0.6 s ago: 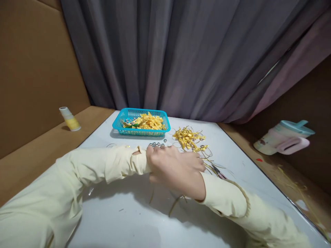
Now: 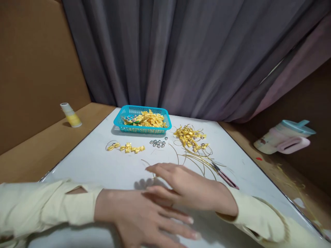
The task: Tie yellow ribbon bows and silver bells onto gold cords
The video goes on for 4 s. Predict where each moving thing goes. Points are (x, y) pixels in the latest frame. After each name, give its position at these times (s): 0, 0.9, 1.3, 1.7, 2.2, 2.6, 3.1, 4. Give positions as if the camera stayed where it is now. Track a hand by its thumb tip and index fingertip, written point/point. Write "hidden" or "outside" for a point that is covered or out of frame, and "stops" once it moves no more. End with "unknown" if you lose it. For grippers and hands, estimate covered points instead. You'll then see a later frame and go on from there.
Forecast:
short gold cord: (149, 166) (149, 166) (149, 166) (149, 166) (149, 166) (150, 159) (151, 170) (153, 196)
left hand: outside outside (143, 212)/(139, 217) (133, 195)/(135, 209) (148, 178)/(159, 184) (153, 167)/(156, 168) (150, 170)/(152, 175) (151, 200)/(144, 205)
right hand: (151, 187)/(147, 174) (152, 203)/(153, 197) (158, 189)/(150, 183) (152, 193)/(150, 191) (162, 174)/(159, 175) (161, 173)/(159, 171) (161, 181)/(161, 178) (159, 194)/(159, 203)

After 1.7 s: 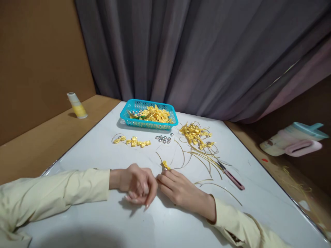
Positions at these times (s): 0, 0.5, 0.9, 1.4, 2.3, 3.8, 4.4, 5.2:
short gold cord: (160, 158) (160, 158) (162, 154) (165, 165) (168, 191) (165, 197) (166, 198) (163, 200)
left hand: (144, 189)/(146, 203) (156, 174)/(167, 180) (161, 163)/(164, 163) (159, 165)/(161, 171) (161, 195)/(153, 200) (161, 197)/(159, 212) (160, 199)/(153, 209) (157, 206)/(151, 212)
right hand: (160, 189)/(157, 187) (172, 170)/(169, 171) (170, 169)/(167, 167) (171, 177)/(170, 174) (169, 190)/(168, 199) (165, 199)/(161, 204) (167, 201)/(163, 204) (164, 203)/(159, 207)

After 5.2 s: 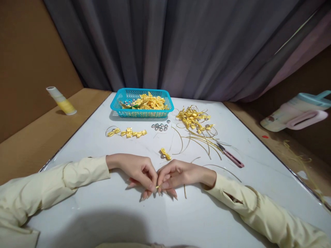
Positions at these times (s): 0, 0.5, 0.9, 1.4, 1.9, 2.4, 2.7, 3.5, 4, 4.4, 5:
yellow ribbon bow with silver bell: (165, 154) (165, 154) (165, 154) (165, 154) (165, 154) (165, 154) (165, 154) (166, 155) (175, 151) (179, 148) (183, 149)
short gold cord: (157, 187) (157, 188) (158, 187) (157, 187) (158, 186) (157, 186) (156, 187) (180, 155) (178, 162) (179, 151) (183, 150)
left hand: (155, 191)/(150, 198) (156, 191)/(151, 199) (156, 191)/(152, 200) (158, 189)/(152, 200) (158, 188)/(153, 200) (158, 189)/(150, 201) (157, 189)/(150, 199) (171, 149)/(159, 152) (174, 146)/(169, 151) (179, 145)/(175, 152) (178, 146)/(174, 154)
right hand: (163, 188)/(158, 192) (162, 189)/(158, 192) (162, 189)/(157, 192) (160, 188)/(157, 191) (161, 187)/(158, 189) (161, 189)/(157, 191) (160, 188)/(156, 191) (186, 158)/(185, 165) (180, 163)/(183, 170) (182, 151)/(181, 156) (185, 152)/(186, 157)

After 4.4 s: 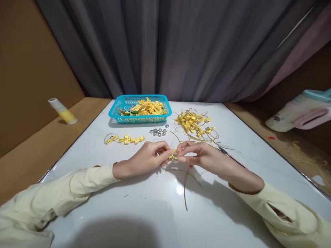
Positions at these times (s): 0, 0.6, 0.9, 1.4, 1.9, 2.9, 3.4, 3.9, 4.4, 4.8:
yellow ribbon bow with silver bell: (173, 156) (175, 158) (170, 166) (170, 163) stops
short gold cord: (175, 158) (178, 158) (178, 159) (172, 168) (166, 171) (170, 175) stops
left hand: (174, 152)/(171, 159) (173, 153)/(169, 161) (170, 160)/(161, 168) (159, 188)/(164, 169) (163, 168)/(164, 163) (167, 174)/(168, 175) (167, 176)/(168, 177) (167, 174)/(167, 176) stops
right hand: (178, 159)/(176, 163) (179, 159)/(181, 164) (183, 157)/(184, 162) (173, 167)/(173, 171) (167, 170)/(168, 174) (170, 173)/(171, 179) (175, 173)/(172, 176) (174, 173)/(170, 175) stops

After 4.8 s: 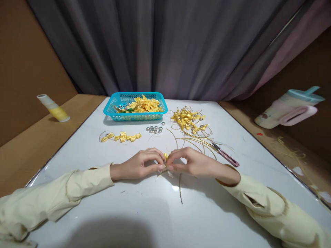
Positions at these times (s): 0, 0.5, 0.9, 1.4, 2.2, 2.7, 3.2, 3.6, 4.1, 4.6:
yellow ribbon bow with silver bell: (166, 157) (166, 157) (166, 157) (167, 159) (170, 147) (171, 145) (163, 150) (161, 152) stops
short gold cord: (166, 167) (166, 168) (169, 162) (179, 147) (173, 148) (175, 147) (175, 148) (173, 147) (170, 160) (171, 171)
left hand: (163, 167)/(163, 171) (162, 168)/(163, 171) (167, 163)/(167, 167) (172, 155)/(158, 158) (165, 145)/(162, 154) (165, 145)/(163, 153) (160, 147)/(155, 156) (162, 139)/(153, 152) (172, 163)/(167, 154) (170, 172)/(169, 177)
right hand: (169, 168)/(165, 170) (169, 168)/(165, 171) (172, 163)/(170, 168) (185, 149)/(185, 156) (173, 149)/(173, 153) (173, 147)/(173, 153) (180, 148)/(180, 151) (177, 143)/(174, 147) (174, 159)/(172, 161) (173, 170)/(169, 172)

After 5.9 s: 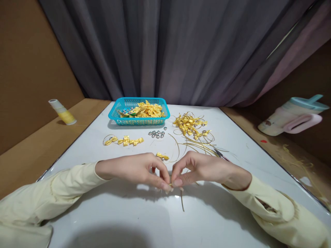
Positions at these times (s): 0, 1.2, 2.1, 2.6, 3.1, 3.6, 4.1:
short gold cord: (171, 185) (172, 180) (171, 179) (171, 179) (169, 180) (169, 170) (171, 159)
left hand: (170, 191)/(170, 193) (170, 182)/(170, 188) (169, 182)/(169, 187) (170, 182)/(168, 187) (169, 184)/(167, 187) (168, 171)/(167, 176) (162, 147)/(153, 152)
right hand: (174, 187)/(171, 189) (174, 182)/(172, 184) (175, 182)/(172, 184) (175, 184)/(170, 184) (172, 182)/(169, 183) (170, 171)/(168, 175) (175, 161)/(174, 165)

